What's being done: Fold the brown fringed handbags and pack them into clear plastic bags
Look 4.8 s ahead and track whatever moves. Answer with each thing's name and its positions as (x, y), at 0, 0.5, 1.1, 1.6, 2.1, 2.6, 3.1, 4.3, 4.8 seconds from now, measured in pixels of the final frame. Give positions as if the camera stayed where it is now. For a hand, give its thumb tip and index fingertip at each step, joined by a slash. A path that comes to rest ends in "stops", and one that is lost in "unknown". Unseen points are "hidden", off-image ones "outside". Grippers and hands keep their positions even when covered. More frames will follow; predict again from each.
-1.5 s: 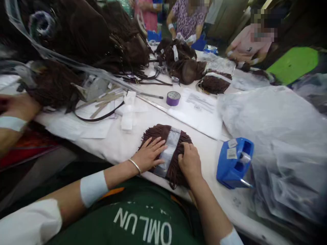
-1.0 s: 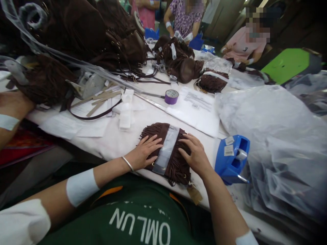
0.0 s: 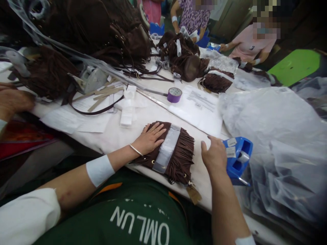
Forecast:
brown fringed handbag with paper band: (168, 150) (167, 151) (168, 147) (167, 147) (167, 147) (167, 149) (168, 147) (166, 153) (163, 159)
left hand: (163, 141)/(167, 130) (162, 142)/(166, 132) (181, 172)/(181, 170) (193, 161)/(208, 161) (202, 166)/(205, 159) (194, 178)/(196, 170) (202, 171)/(209, 165) (156, 179)/(165, 167) (159, 184)/(169, 165)
right hand: (203, 142)/(208, 136) (202, 164)/(204, 153) (198, 198)/(198, 187) (200, 198)/(198, 190) (200, 197)/(199, 191) (201, 197)/(199, 192) (208, 201)/(209, 196) (206, 200)/(207, 195) unknown

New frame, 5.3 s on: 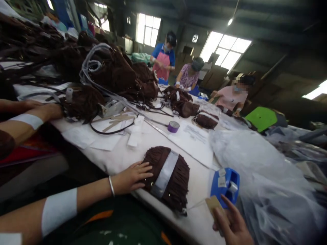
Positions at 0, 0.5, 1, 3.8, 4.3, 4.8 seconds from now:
clear plastic bag with barcode: (194, 142) (194, 142) (194, 142) hidden (187, 140) (178, 139)
left hand: (143, 187)/(154, 177) (140, 167)/(144, 163) (150, 159)/(153, 151) unknown
right hand: (217, 209)/(221, 197) (180, 173)/(181, 161) (167, 179)/(173, 166) unknown

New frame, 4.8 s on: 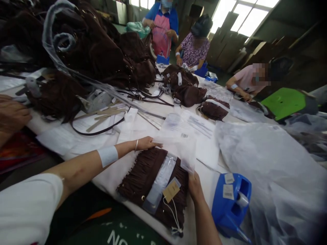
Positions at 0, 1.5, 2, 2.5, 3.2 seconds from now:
brown fringed handbag with paper band: (156, 185) (145, 200) (151, 197) (168, 180) (167, 169)
clear plastic bag with barcode: (176, 140) (146, 202) (151, 198) (167, 181) (166, 172)
left hand: (160, 144)/(160, 144) (98, 225)/(107, 218) (111, 220)/(116, 220) (120, 201)/(143, 197) (130, 189)/(130, 176)

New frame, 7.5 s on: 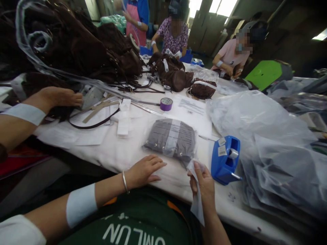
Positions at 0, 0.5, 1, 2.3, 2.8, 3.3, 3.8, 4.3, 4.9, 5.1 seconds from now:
brown fringed handbag with paper band: (171, 139) (171, 139) (171, 139) (168, 152) stops
clear plastic bag with barcode: (169, 146) (171, 150) (173, 157) (167, 157) (168, 159) (164, 153) (166, 153) (174, 156) stops
left hand: (163, 177)/(166, 170) (161, 160)/(164, 159) (133, 166)/(150, 162) (138, 149)/(138, 151) (163, 157)/(160, 157) (163, 156)/(159, 155) (162, 156)/(159, 156) stops

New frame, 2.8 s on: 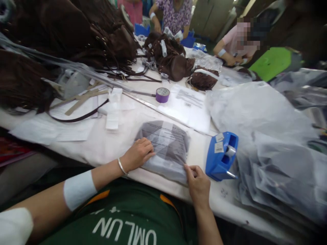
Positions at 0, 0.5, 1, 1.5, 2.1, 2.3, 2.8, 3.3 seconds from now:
brown fringed handbag with paper band: (163, 148) (164, 147) (163, 148) (160, 148) (160, 148) (158, 146) (151, 146) (151, 146)
clear plastic bag with barcode: (163, 152) (163, 148) (163, 149) (163, 151) (163, 151) (161, 149) (156, 147) (156, 147)
left hand: (156, 154)/(152, 154) (155, 153)/(152, 153) (154, 153)/(151, 153) (155, 154)/(151, 152) (154, 153)/(151, 152) (152, 153)/(149, 151) (139, 149)/(137, 148) (140, 150)/(137, 149)
right hand: (188, 167)/(189, 172) (241, 173)/(230, 168) (243, 184)/(243, 176) (223, 187)/(244, 185) (174, 151)/(178, 132) (174, 153)/(179, 136) (133, 148)/(141, 155) (142, 147)/(144, 151)

